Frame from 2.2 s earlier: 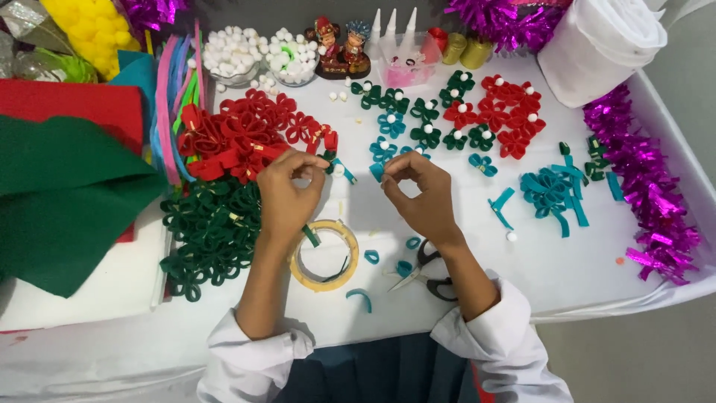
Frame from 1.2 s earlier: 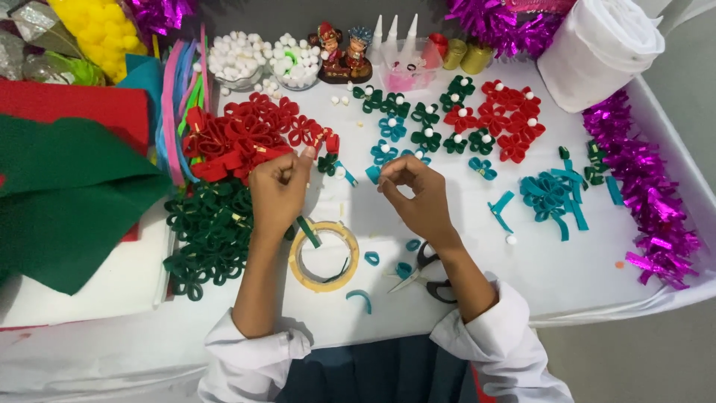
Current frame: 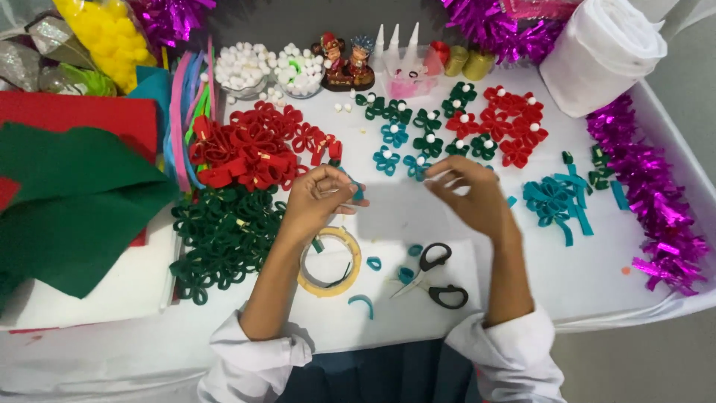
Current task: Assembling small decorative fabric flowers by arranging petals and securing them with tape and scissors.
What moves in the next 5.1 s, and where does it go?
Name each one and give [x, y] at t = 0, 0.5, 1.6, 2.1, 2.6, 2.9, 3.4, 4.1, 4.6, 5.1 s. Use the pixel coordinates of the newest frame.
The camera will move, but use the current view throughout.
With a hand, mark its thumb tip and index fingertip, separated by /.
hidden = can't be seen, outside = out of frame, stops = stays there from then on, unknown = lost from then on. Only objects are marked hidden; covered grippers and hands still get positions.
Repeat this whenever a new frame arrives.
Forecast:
yellow tape roll: [329, 262] [329, 262] [351, 234] [383, 196] [392, 188] [400, 195] [351, 218] [355, 215] [348, 223] [350, 228]
small teal felt strip: [358, 193] [367, 196] [339, 185] [336, 189] [342, 194] [370, 223] hidden hidden hidden hidden
left hand: [357, 189]/[352, 183] [368, 205]/[368, 190] [334, 187]/[342, 174] [341, 193]/[342, 176] [336, 194]/[345, 183] [366, 225]/[370, 207] [366, 191]/[371, 178] [349, 190]/[360, 175] [347, 198]/[361, 183] [344, 201]/[357, 183]
right hand: [428, 187]/[424, 173] [390, 206]/[382, 190] [360, 214]/[374, 212] [397, 182]/[414, 186] [403, 175]/[408, 180] [402, 180]/[404, 187] [384, 200]/[379, 186] [378, 218]/[373, 222] [372, 223]/[366, 225] [387, 213]/[382, 220]

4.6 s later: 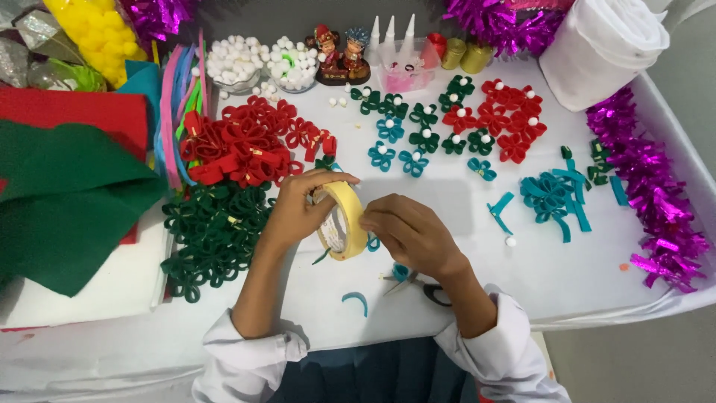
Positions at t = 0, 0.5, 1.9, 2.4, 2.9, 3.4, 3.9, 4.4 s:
yellow tape roll: [341, 221] [344, 225] [351, 205] [355, 211] [363, 214] [371, 242] [351, 290] [352, 291]
left hand: [341, 195]/[355, 180] [337, 198]/[351, 179] [360, 221]/[350, 208] [367, 214]/[358, 217] [369, 217]/[361, 227] [385, 237]/[363, 202] [371, 248]/[372, 245] [373, 242]/[364, 247]
right hand: [365, 221]/[359, 223] [382, 210]/[376, 217] [381, 184]/[377, 184] [377, 192]/[377, 198] [380, 193]/[377, 198] [380, 193]/[380, 198] [432, 222]/[429, 210] [345, 350]/[369, 289]

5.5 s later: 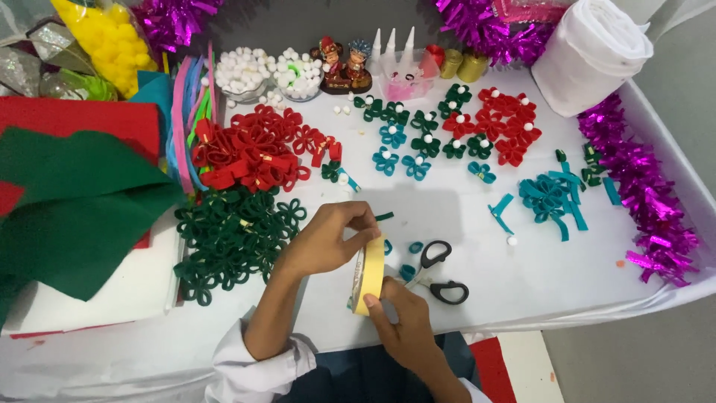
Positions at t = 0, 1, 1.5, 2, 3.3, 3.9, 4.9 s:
yellow tape roll: [368, 275] [368, 275] [369, 271] [371, 272] [386, 262] [360, 263] [330, 261]
black-handled scissors: [431, 274] [434, 275] [481, 288] [419, 257] [375, 211] [404, 170] [390, 196]
small piece of yellow tape: hidden hidden hidden hidden [337, 181] [364, 206] [346, 169]
left hand: [379, 233]/[371, 235] [371, 241]/[378, 228] [378, 226]/[378, 223] [380, 227]/[384, 222] [330, 173]/[337, 181] [363, 211]/[368, 212] [338, 170]/[318, 160]
right hand: [369, 298]/[373, 305] [462, 295]/[436, 252] [493, 314]/[487, 279] [410, 290]/[424, 254] [379, 225]/[384, 219] [395, 177]/[411, 185] [369, 216]/[386, 207]

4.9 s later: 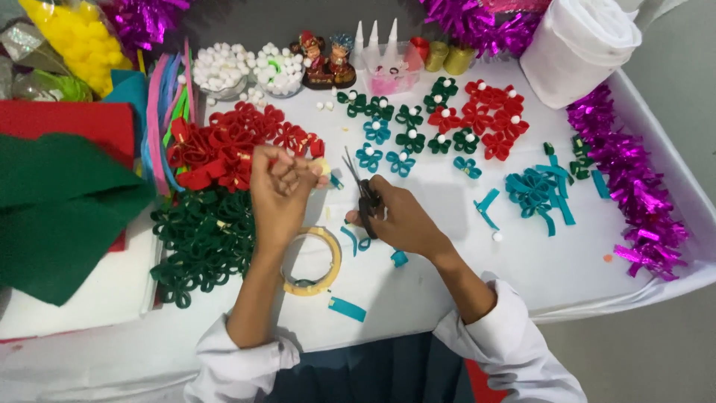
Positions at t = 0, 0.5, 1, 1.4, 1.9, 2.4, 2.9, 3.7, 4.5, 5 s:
black-handled scissors: [364, 195] [360, 197] [360, 199] [359, 198] [360, 195] [362, 197] [364, 197] [364, 195] [361, 196] [398, 176]
small piece of yellow tape: [321, 168] [335, 143] [345, 155] [346, 154] [343, 153] [344, 154] [347, 157] [345, 162] [316, 158] [359, 179]
left hand: [313, 169]/[292, 159] [332, 153]/[331, 127] [344, 164]/[344, 138] [345, 165]/[347, 137] [342, 166]/[340, 137] [344, 168]/[340, 140] [347, 171]/[344, 139] [334, 158]/[336, 154] [323, 155]/[307, 155] [368, 192]/[359, 166]
right hand: [347, 215]/[366, 205] [343, 215]/[360, 207] [342, 217]/[356, 210] [342, 212]/[353, 208] [346, 208]/[361, 212] [346, 211]/[361, 213] [348, 211]/[363, 212] [351, 209]/[366, 209] [358, 213]/[370, 208] [365, 191]/[369, 175]

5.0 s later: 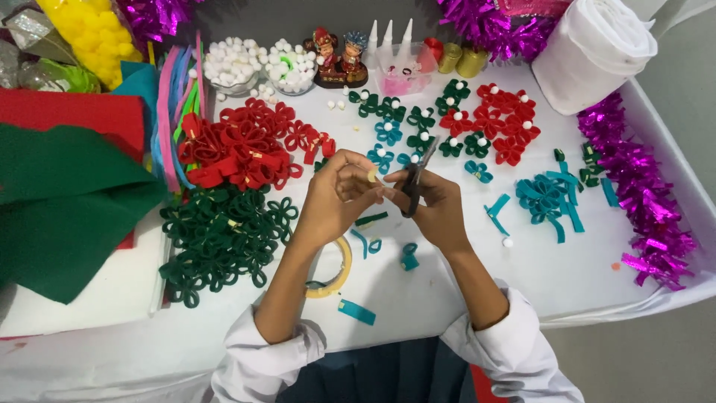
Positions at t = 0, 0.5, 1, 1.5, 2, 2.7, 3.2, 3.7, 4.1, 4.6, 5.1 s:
black-handled scissors: [415, 179] [420, 184] [428, 183] [393, 189] [387, 196] [392, 195] [387, 198] [394, 211] [397, 217] [403, 227] [393, 197]
small piece of yellow tape: [375, 181] [382, 189] [386, 189] [363, 167] [365, 166] [362, 170] [368, 180] [373, 191] [376, 196] [376, 196] [360, 167]
left hand: [384, 195]/[376, 167] [383, 200]/[381, 175] [383, 199]/[379, 173] [360, 170]/[341, 149] [363, 169]/[344, 150] [364, 172]/[345, 151] [377, 196]/[379, 165] [376, 210]/[393, 173] [381, 213]/[401, 186] [381, 215]/[400, 178] [356, 170]/[343, 145]
right hand: [380, 193]/[386, 178] [384, 192]/[389, 188] [391, 188]/[396, 185] [384, 202]/[394, 193] [378, 211]/[392, 210] [379, 205]/[393, 204] [376, 214]/[386, 213] [381, 227]/[395, 239] [421, 232]/[394, 247] [436, 247]/[394, 258] [371, 218]/[391, 203]

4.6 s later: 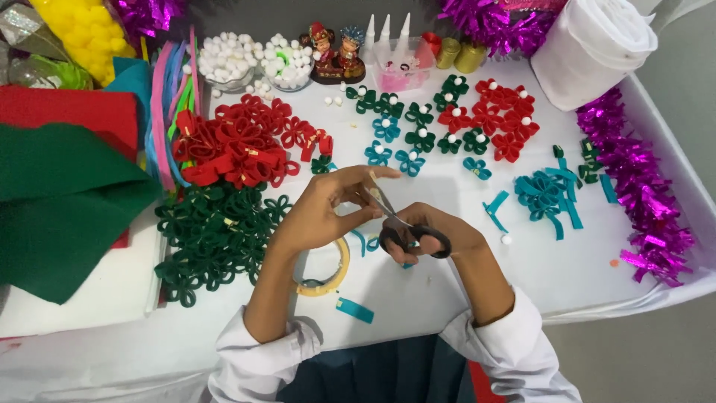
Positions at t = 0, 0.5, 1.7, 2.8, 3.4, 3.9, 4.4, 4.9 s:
black-handled scissors: [401, 225] [390, 194] [389, 193] [398, 214] [392, 194] [391, 194] [391, 193] [398, 193]
small piece of yellow tape: [373, 194] [357, 165] [363, 163] [377, 201] [369, 168] [364, 165] [366, 167] [374, 152]
left hand: [379, 213]/[397, 175] [353, 167]/[339, 143] [360, 173]/[349, 148] [381, 221]/[398, 183] [360, 175]/[350, 141] [360, 170]/[339, 144] [363, 173]/[346, 147] [379, 201]/[373, 152]
right hand: [434, 245]/[392, 256] [368, 216]/[388, 200] [373, 203]/[391, 204] [420, 233]/[393, 244] [372, 209]/[393, 202] [376, 209]/[392, 201] [372, 207]/[396, 206] [379, 202]/[402, 210]

